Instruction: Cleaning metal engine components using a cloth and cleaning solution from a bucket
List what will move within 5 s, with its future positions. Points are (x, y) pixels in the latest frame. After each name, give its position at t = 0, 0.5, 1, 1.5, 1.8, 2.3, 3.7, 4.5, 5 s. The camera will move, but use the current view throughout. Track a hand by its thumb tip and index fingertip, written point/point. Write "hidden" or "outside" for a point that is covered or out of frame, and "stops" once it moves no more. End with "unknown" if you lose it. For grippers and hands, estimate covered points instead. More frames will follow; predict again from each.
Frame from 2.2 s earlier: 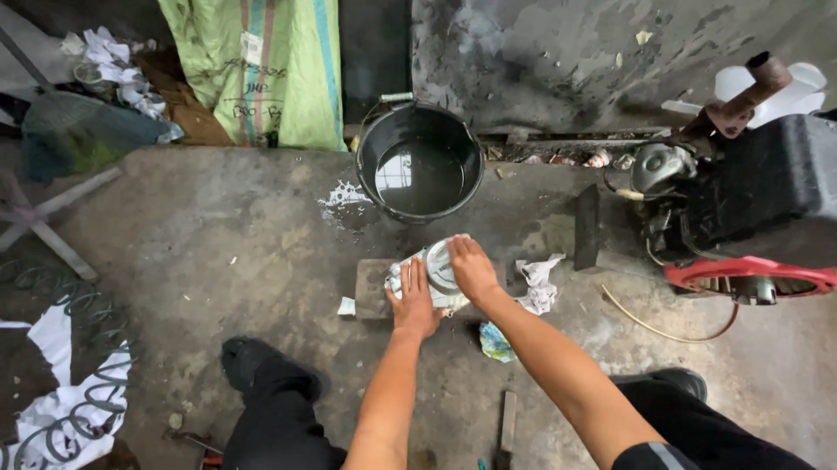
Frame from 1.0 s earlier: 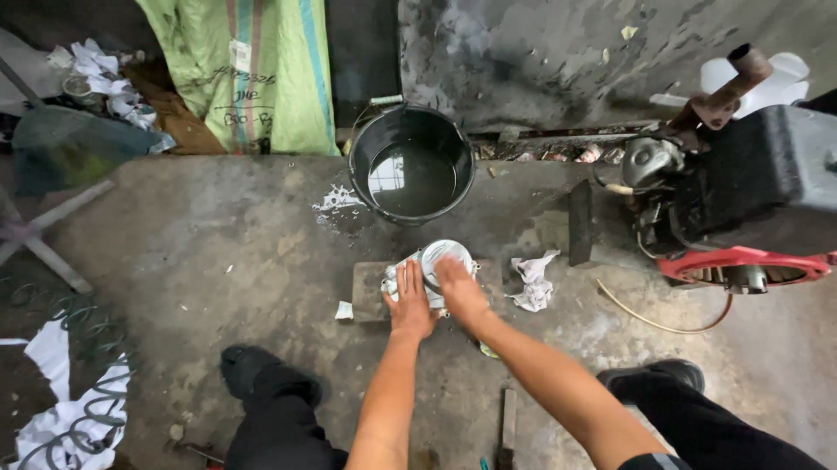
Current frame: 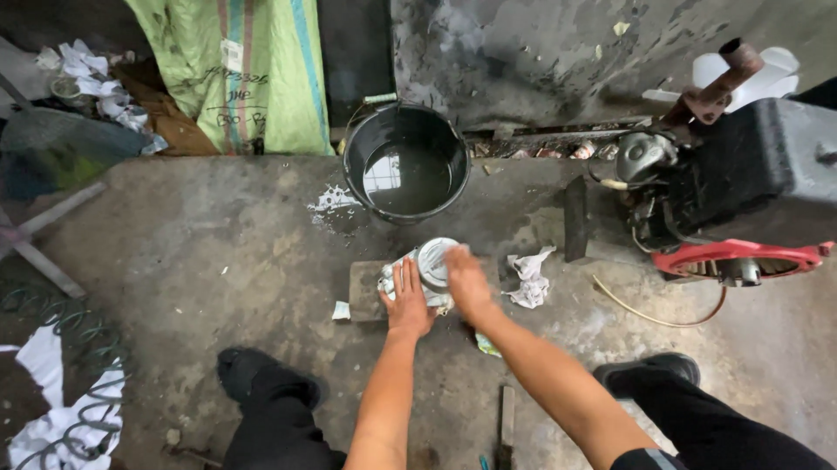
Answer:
right hand: (454, 266)/(447, 252) (459, 261)/(453, 244) (449, 269)/(444, 253) (457, 252)/(454, 234) (460, 261)/(450, 241) (459, 254)/(445, 235) (455, 252)/(442, 232) (456, 268)/(443, 249) (457, 266)/(442, 246)

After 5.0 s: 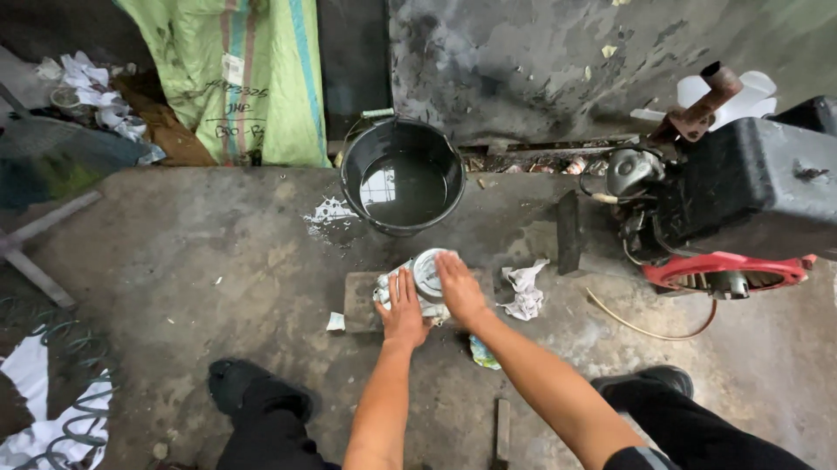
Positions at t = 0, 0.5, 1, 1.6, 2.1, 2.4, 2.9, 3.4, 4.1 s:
right hand: (450, 277)/(435, 257) (454, 276)/(438, 254) (454, 277)/(440, 258) (446, 258)/(436, 242) (444, 266)/(432, 247) (449, 286)/(438, 263) (446, 279)/(435, 259) (448, 288)/(434, 265) (456, 309)/(443, 283)

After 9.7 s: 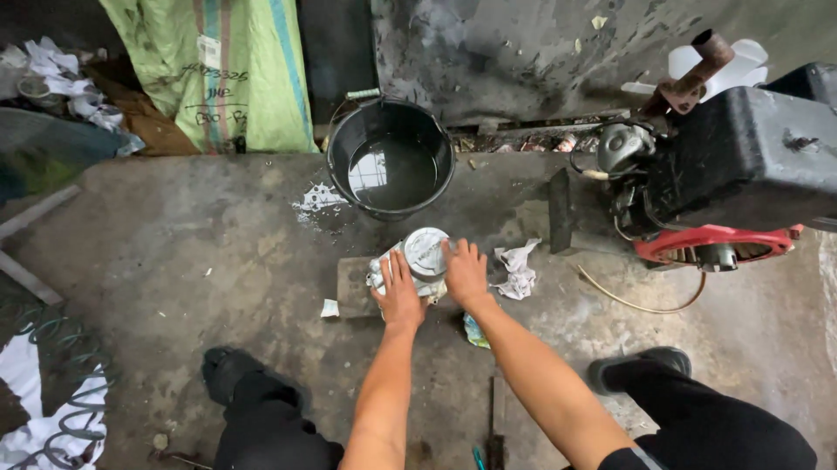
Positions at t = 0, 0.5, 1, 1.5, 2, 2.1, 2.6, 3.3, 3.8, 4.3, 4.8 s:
right hand: (453, 263)/(443, 246) (452, 263)/(444, 247) (449, 289)/(440, 267) (451, 282)/(441, 262) (450, 262)/(443, 246) (449, 262)/(444, 245) (447, 277)/(439, 259) (448, 262)/(443, 247) (448, 272)/(444, 253) (441, 292)/(437, 270) (445, 282)/(438, 263)

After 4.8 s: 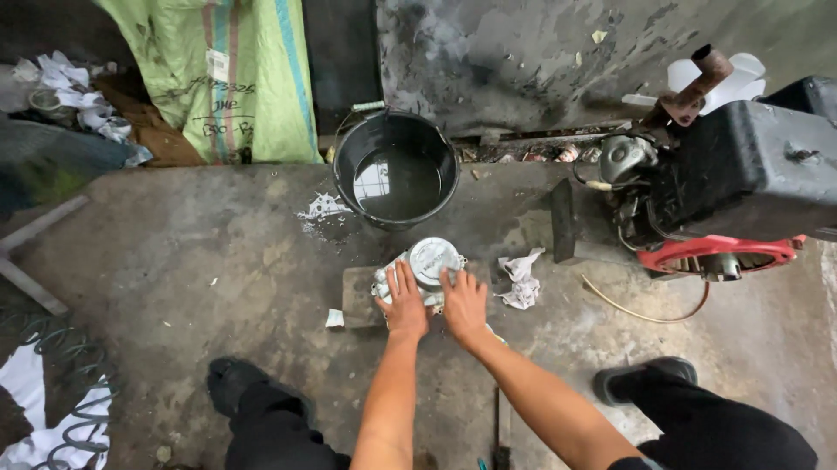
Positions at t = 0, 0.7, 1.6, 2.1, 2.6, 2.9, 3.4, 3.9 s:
right hand: (450, 292)/(443, 274) (449, 295)/(443, 274) (443, 288)/(435, 272) (444, 286)/(432, 268) (446, 268)/(441, 250) (452, 267)/(446, 248) (433, 295)/(422, 275) (457, 281)/(445, 259)

